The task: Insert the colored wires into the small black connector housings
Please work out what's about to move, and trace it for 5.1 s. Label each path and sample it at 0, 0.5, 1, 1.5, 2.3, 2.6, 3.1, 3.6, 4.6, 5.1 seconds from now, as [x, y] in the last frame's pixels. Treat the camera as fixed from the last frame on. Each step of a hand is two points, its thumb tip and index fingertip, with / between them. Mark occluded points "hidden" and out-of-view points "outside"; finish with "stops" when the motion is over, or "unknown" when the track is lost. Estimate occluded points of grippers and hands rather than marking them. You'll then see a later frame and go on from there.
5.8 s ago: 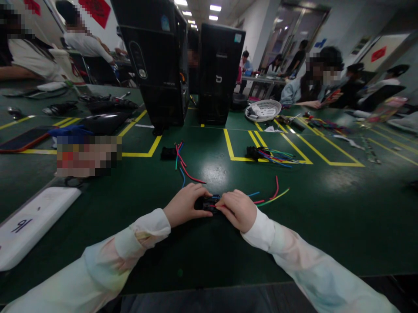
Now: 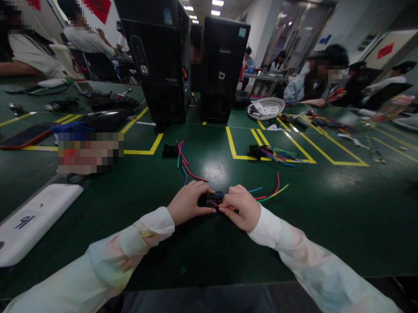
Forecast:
right hand: [221, 208]/[226, 212] [220, 201]/[222, 206] [223, 204]/[224, 206] [222, 206]/[223, 209] [221, 201]/[221, 204] [221, 199]/[220, 202] [218, 199]/[218, 203] [220, 199]/[221, 203] [222, 202]/[223, 205] [220, 203]/[220, 203]

